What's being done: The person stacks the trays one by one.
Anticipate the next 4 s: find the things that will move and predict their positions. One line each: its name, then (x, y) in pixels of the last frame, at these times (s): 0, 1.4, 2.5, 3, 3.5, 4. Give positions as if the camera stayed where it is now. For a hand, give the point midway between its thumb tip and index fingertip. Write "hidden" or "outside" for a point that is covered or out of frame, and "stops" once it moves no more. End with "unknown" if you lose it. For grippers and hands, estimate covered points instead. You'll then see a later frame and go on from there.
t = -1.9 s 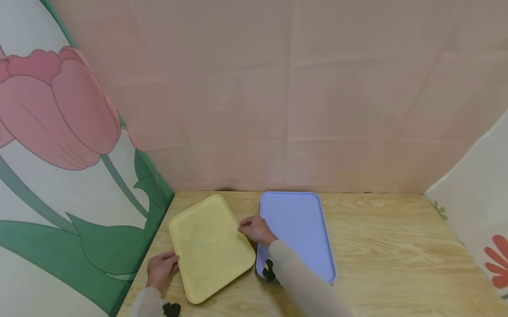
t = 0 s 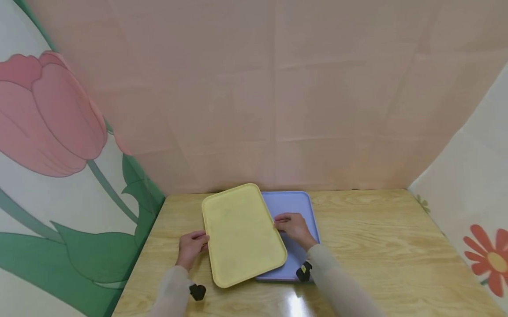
yellow tray: (243, 234) (270, 229) (283, 231) stops
left hand: (217, 236) (244, 223) (256, 223) stops
right hand: (284, 223) (314, 230) (328, 234) stops

